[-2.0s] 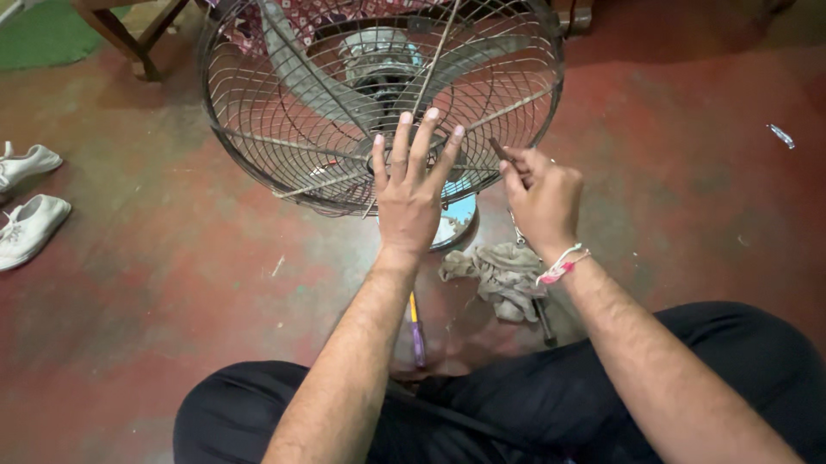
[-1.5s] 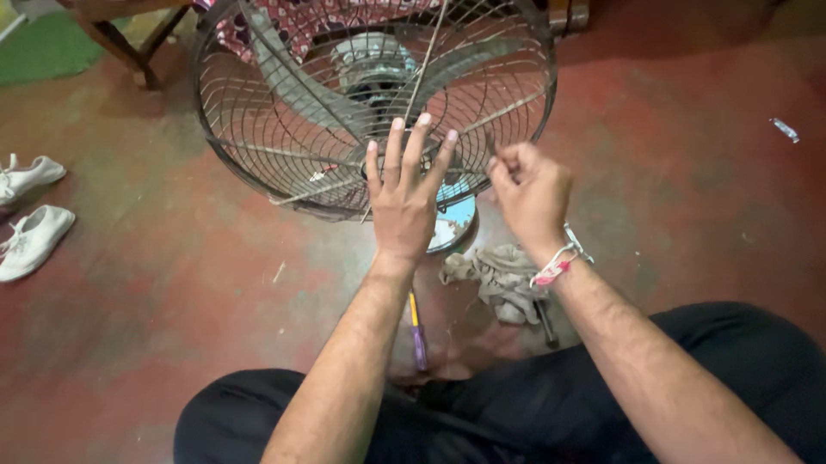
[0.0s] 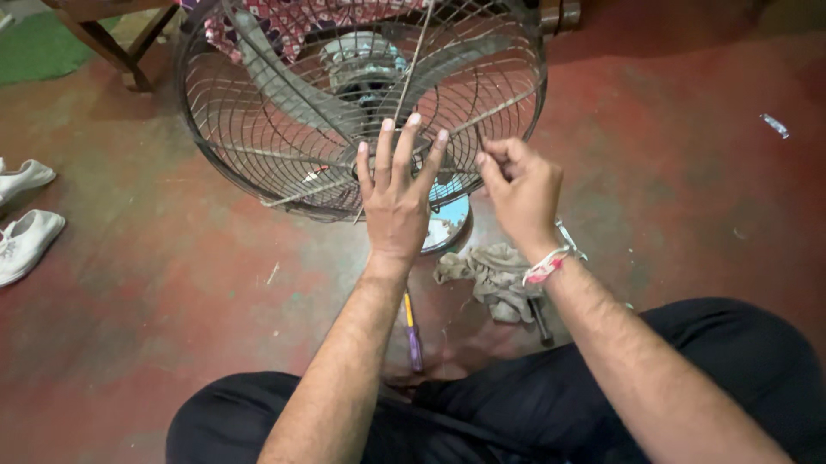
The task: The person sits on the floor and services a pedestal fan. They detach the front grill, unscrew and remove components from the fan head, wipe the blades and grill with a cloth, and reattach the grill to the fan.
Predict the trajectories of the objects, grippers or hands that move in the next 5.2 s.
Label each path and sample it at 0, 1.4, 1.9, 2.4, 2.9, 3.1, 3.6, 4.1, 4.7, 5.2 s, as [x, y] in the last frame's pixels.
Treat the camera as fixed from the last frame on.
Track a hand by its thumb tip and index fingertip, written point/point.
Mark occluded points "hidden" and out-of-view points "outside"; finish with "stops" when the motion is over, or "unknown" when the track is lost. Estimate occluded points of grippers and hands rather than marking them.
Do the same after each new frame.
small brown sandpaper piece: [480, 139] [484, 151] [478, 175] [492, 149] [484, 168] [498, 151] [501, 142] [502, 144] [499, 146] [502, 164]
right hand: [485, 156]/[486, 150] [482, 164]/[487, 163] [478, 177]/[480, 170] [490, 160]/[492, 153] [482, 171]/[484, 168] [499, 160]/[503, 154] [502, 153]/[502, 152] [503, 156]/[503, 155] [496, 159]/[503, 160] [504, 175]/[504, 163]

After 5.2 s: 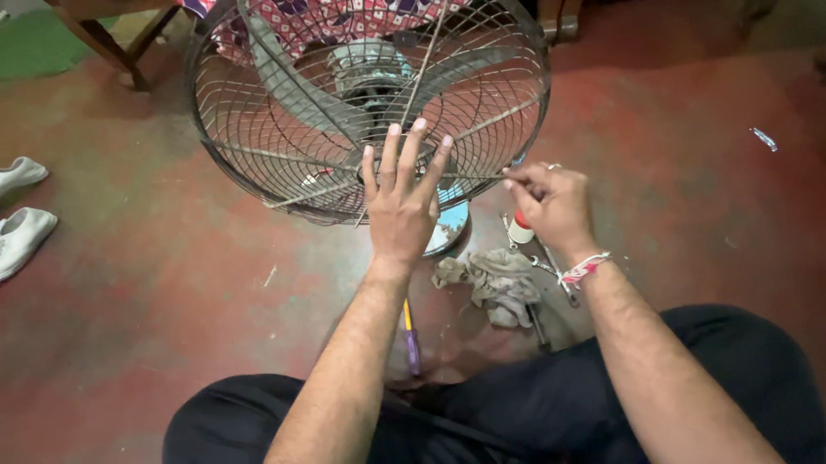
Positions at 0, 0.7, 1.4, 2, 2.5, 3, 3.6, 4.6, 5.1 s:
grey cleaning cloth: [497, 284] [497, 284] [497, 284] [497, 284] [497, 284] [497, 284] [472, 272] [457, 236] [443, 182]
small brown sandpaper piece: [506, 171] [511, 150] [506, 149] [523, 136] [517, 164] [507, 186] hidden hidden hidden
left hand: [425, 178]/[450, 139] [422, 177]/[449, 138] [423, 183]/[450, 140] [422, 181]/[449, 139] [423, 182]/[450, 140] [416, 191]/[440, 145] [433, 279]/[429, 273] [463, 269]/[446, 254] [438, 191]/[428, 180]
right hand: [508, 182]/[509, 171] [512, 161]/[514, 156] [513, 169]/[516, 160] [534, 153]/[537, 150] [517, 168]/[530, 177] [511, 194]/[515, 193] [459, 282]/[460, 282] [475, 219]/[476, 209] [477, 181]/[471, 135]

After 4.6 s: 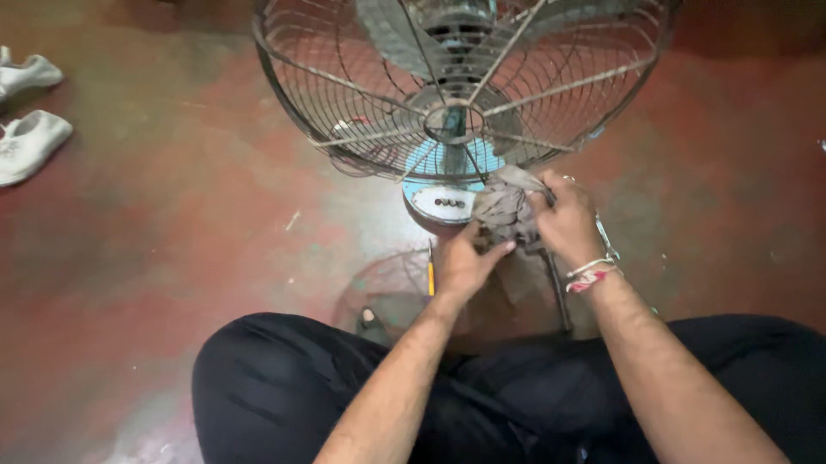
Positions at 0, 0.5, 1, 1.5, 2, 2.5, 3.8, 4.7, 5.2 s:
grey cleaning cloth: [508, 209] [537, 145] outside outside outside outside outside [599, 76] [566, 91]
left hand: [506, 245]/[489, 226] [516, 156]/[506, 142] outside [484, 11]/outside [492, 6]/outside [495, 1]/outside outside [494, 5]/outside [494, 7]/outside
right hand: [532, 194]/[534, 183] [568, 151]/[579, 95] outside outside outside [611, 25]/outside outside [619, 98]/[619, 67] [585, 100]/[570, 65]

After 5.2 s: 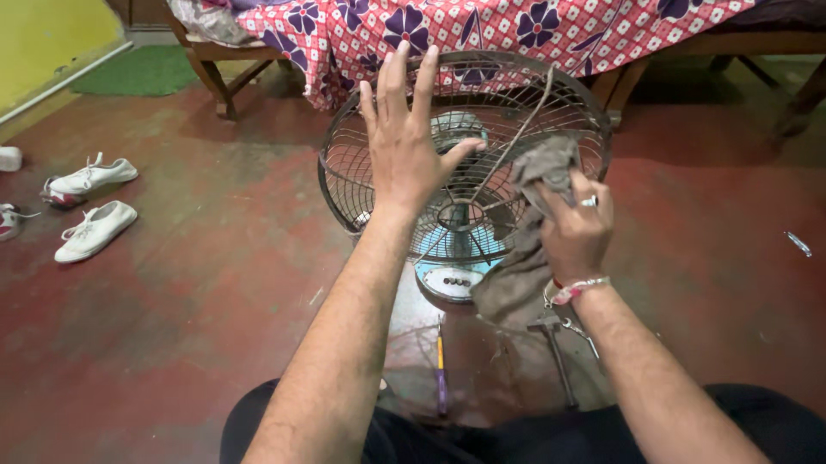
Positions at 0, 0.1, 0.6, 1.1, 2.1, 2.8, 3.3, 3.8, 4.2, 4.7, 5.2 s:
grey cleaning cloth: [536, 200] [545, 207] [496, 89] [448, 114] [459, 156] [338, 139] [367, 118] [313, 93] [325, 123] [348, 176] [399, 165]
left hand: [482, 147]/[429, 48] [483, 151]/[431, 52] [444, 150]/[358, 60] [429, 157]/[358, 62] [424, 170]/[342, 73] [346, 131]/[309, 112] [365, 148]/[338, 106] [297, 87]/[277, 76] [326, 134]/[299, 99] [370, 201]/[359, 180] [414, 175]/[416, 161]
right hand: [554, 204]/[539, 181] [560, 224]/[547, 201] [501, 114]/[494, 84] [448, 147]/[436, 135] [475, 197]/[446, 179] [416, 121]/[414, 103] [415, 108]/[423, 59] [417, 109]/[422, 60] [414, 109]/[422, 61] [418, 113]/[421, 63] [424, 112]/[425, 61]

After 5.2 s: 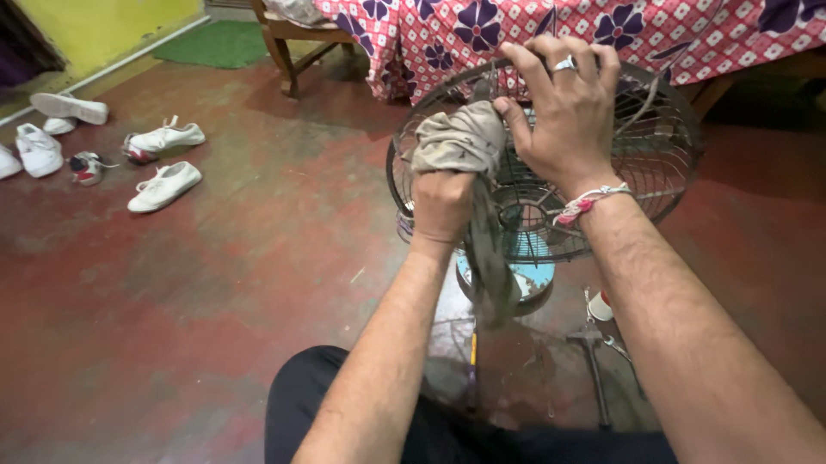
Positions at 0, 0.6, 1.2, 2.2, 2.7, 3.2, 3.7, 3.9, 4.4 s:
grey cleaning cloth: [465, 155] [421, 217] [456, 175] [449, 198] [487, 140] [448, 203] [465, 217] [452, 222] [440, 184]
left hand: [478, 167]/[483, 153] [422, 191]/[407, 190] [452, 138]/[427, 120] [440, 176]/[444, 149] [478, 168]/[493, 135] [442, 199]/[456, 169] [458, 227]/[475, 202] [436, 215]/[450, 189] [443, 205]/[443, 177]

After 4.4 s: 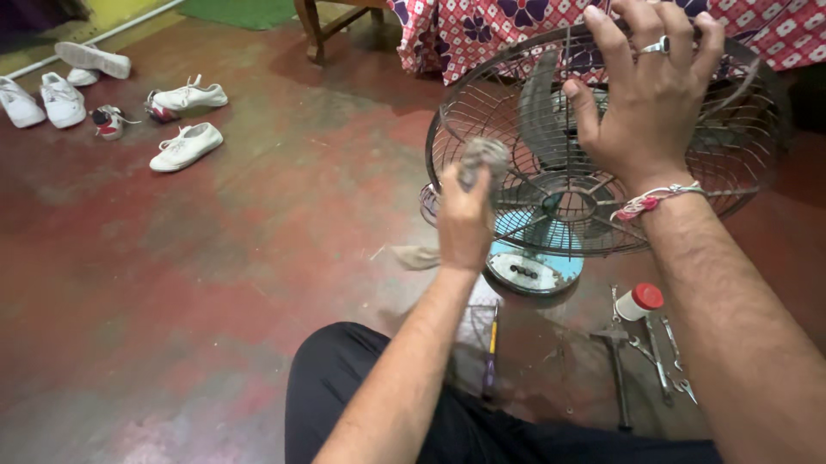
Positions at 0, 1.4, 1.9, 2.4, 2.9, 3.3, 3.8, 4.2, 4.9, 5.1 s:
grey cleaning cloth: [483, 165] [487, 179] [472, 216] [485, 198] [496, 191] [486, 216] [488, 208] [487, 214] [525, 223] [551, 216]
left hand: [483, 189]/[488, 158] [483, 198]/[487, 164] [478, 229]/[474, 190] [482, 211]/[488, 190] [491, 209]/[494, 173] [480, 232]/[486, 211] [483, 228]/[486, 195] [477, 233]/[483, 211] [524, 236]/[514, 213] [535, 228]/[538, 207]
right hand: [576, 86]/[601, 28] [591, 98]/[606, 52] [568, 94]/[588, 34] [549, 89]/[577, 27] [546, 108]/[581, 39] [542, 108]/[579, 41] [544, 145]/[581, 76] [543, 148]/[580, 81] [521, 241]/[546, 202] [543, 228]/[569, 194]

